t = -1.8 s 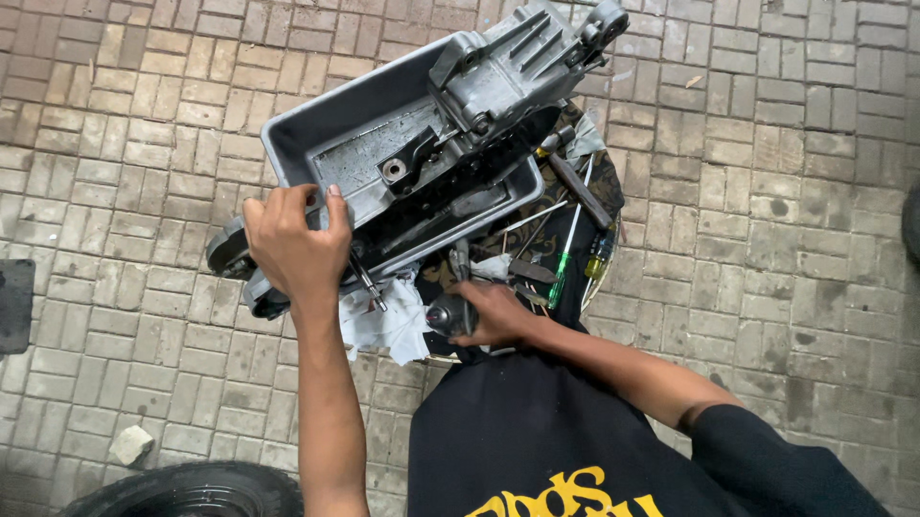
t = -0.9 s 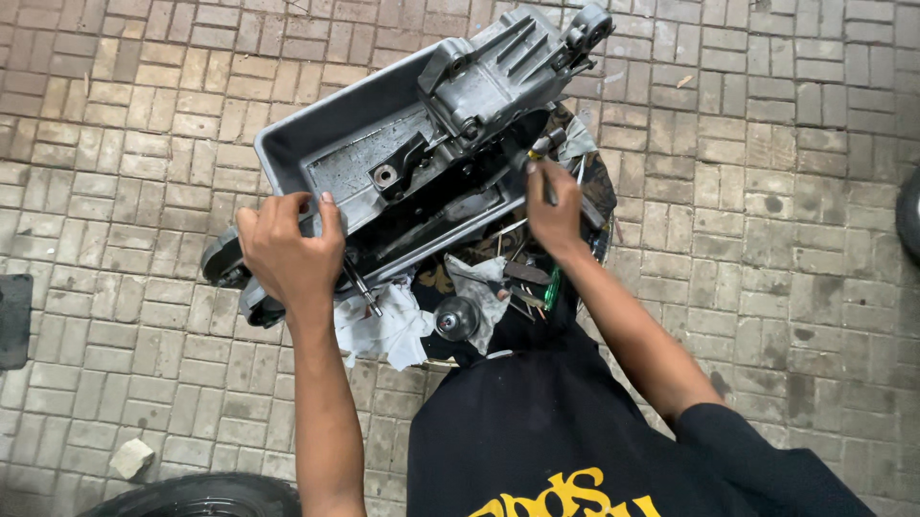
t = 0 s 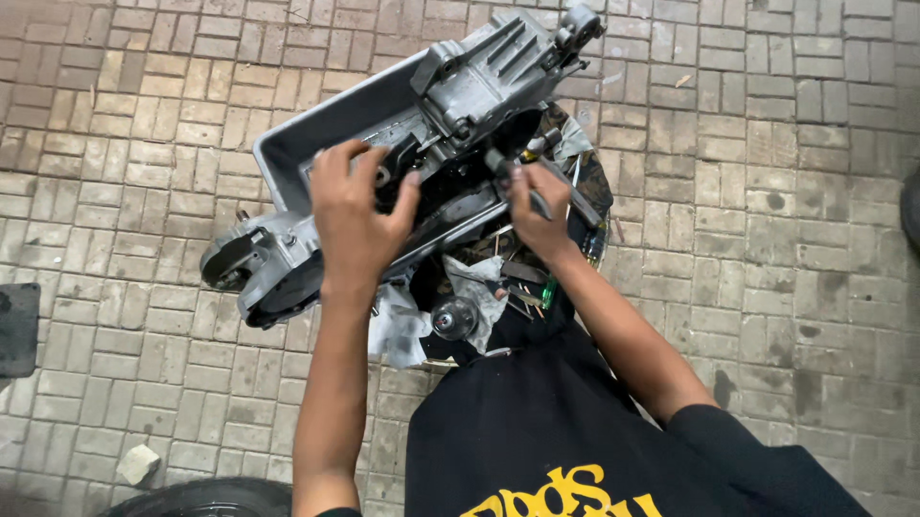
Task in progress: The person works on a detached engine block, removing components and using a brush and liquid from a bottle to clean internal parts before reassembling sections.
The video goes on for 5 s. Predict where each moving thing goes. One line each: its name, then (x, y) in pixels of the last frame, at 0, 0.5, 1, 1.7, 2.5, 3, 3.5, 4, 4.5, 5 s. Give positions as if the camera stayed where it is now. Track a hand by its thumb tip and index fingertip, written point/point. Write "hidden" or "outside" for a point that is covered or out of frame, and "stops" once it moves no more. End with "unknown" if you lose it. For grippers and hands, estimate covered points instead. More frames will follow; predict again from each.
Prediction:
grey metal engine crankcase: (414, 169) (414, 174) (417, 173) (421, 176) (419, 178) (401, 164) (392, 153) stops
dark-handled cleaning brush: (517, 181) (502, 197) (487, 205) (513, 162) (503, 201) (490, 187) (476, 144) (474, 173) (471, 178) (496, 120)
left hand: (411, 177)/(386, 153) (451, 157)/(427, 144) (451, 158)/(425, 154) (428, 147)/(423, 133) (435, 134)/(402, 147) (408, 106)/(379, 118) (394, 92)/(370, 105) (389, 86)/(365, 97) stops
right hand: (518, 170)/(505, 183) (489, 184)/(488, 185) (469, 193)/(471, 189) (495, 149)/(494, 149) (481, 186)/(472, 176) (480, 191)/(471, 178) (469, 152)/(468, 139) (467, 170)/(464, 171) (461, 178)/(458, 181) (486, 116)/(479, 111)

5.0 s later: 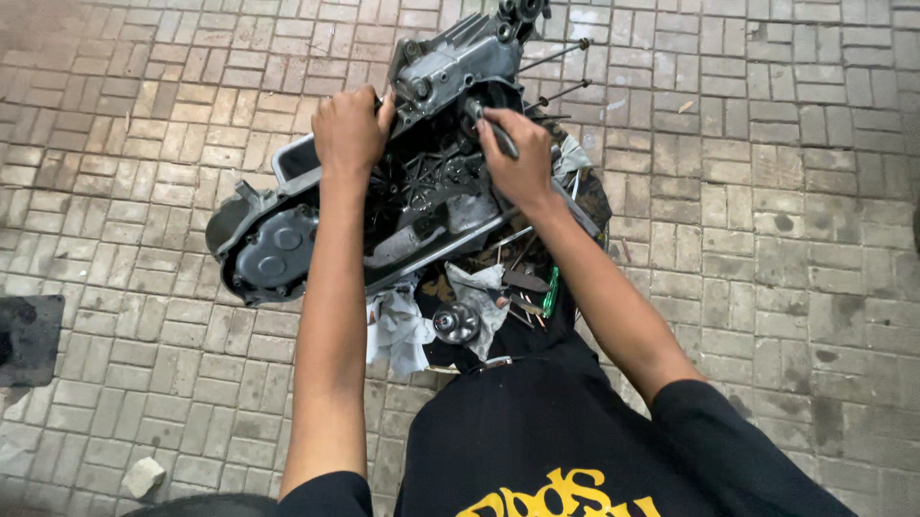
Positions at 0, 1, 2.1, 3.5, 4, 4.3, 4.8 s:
dark-handled cleaning brush: (492, 128) (501, 137) (531, 143) (524, 164) (505, 169) (492, 185) (487, 179)
left hand: (392, 96)/(367, 110) (388, 103)/(368, 119) (396, 107)/(387, 120) (391, 96)/(380, 112) stops
right hand: (482, 125)/(476, 120) (485, 130)/(488, 113) (525, 144)/(516, 143) (515, 159)/(514, 164) (497, 181)/(494, 173) (484, 196)/(487, 194) (478, 180)/(477, 174)

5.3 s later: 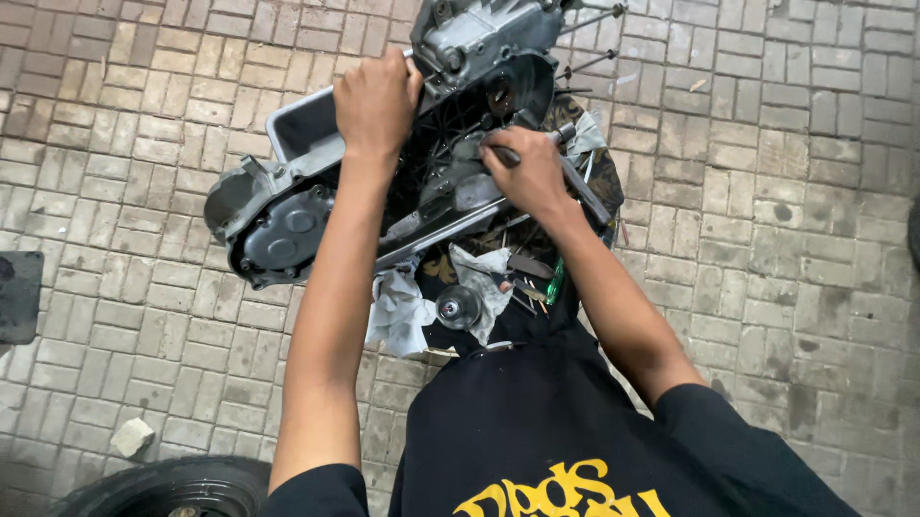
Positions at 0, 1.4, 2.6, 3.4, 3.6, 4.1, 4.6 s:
dark-handled cleaning brush: (497, 151) (487, 160) (509, 136) (498, 137) (507, 131) (517, 126) (494, 129)
right hand: (482, 151)/(482, 147) (478, 159)/(481, 155) (495, 135)/(493, 127) (482, 140)/(478, 139) (492, 127)/(489, 130) (502, 122)/(502, 112) (472, 125)/(471, 116)

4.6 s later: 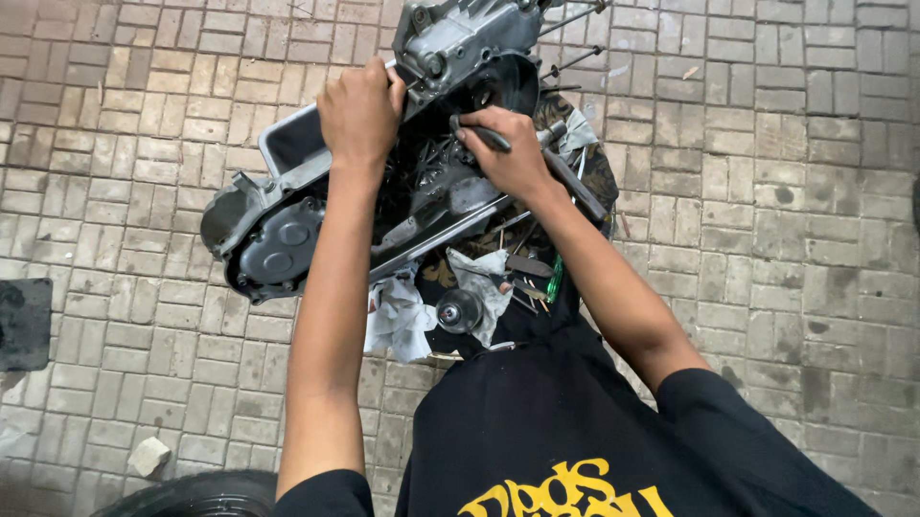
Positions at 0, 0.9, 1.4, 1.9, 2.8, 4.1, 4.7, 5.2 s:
dark-handled cleaning brush: (480, 134) (486, 120) (503, 102) (509, 102) (465, 148) (480, 165) (467, 184) (461, 203)
right hand: (458, 130)/(457, 121) (462, 108)/(460, 97) (479, 87)/(476, 78) (489, 86)/(479, 90) (451, 144)/(444, 135) (473, 165)/(466, 165) (449, 182)/(448, 185) (441, 196)/(435, 190)

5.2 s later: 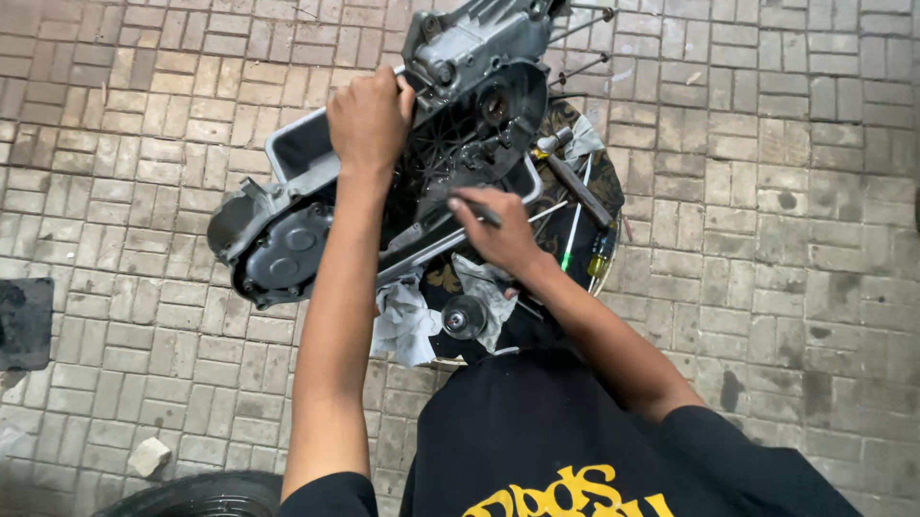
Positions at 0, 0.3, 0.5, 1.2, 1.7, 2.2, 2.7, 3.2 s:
grey metal engine crankcase: (400, 151) (403, 149) (400, 150) (401, 151) (403, 149) (402, 150) (405, 151) (414, 165)
dark-handled cleaning brush: (471, 208) (480, 179) (505, 182) (511, 168) (517, 142) (507, 145) (510, 158) (532, 163)
left hand: (399, 81)/(386, 93) (402, 83)/(388, 95) (401, 81)/(388, 95) (400, 81)/(388, 94) (399, 80)/(387, 96) (403, 83)/(392, 95) (403, 84)/(393, 100) (420, 99)/(411, 120)
right hand: (451, 202)/(445, 195) (463, 183)/(458, 183) (495, 176)/(489, 176) (502, 164)/(508, 190) (497, 146)/(522, 163) (495, 153)/(515, 172) (498, 160)/(513, 180) (515, 154)/(528, 179)

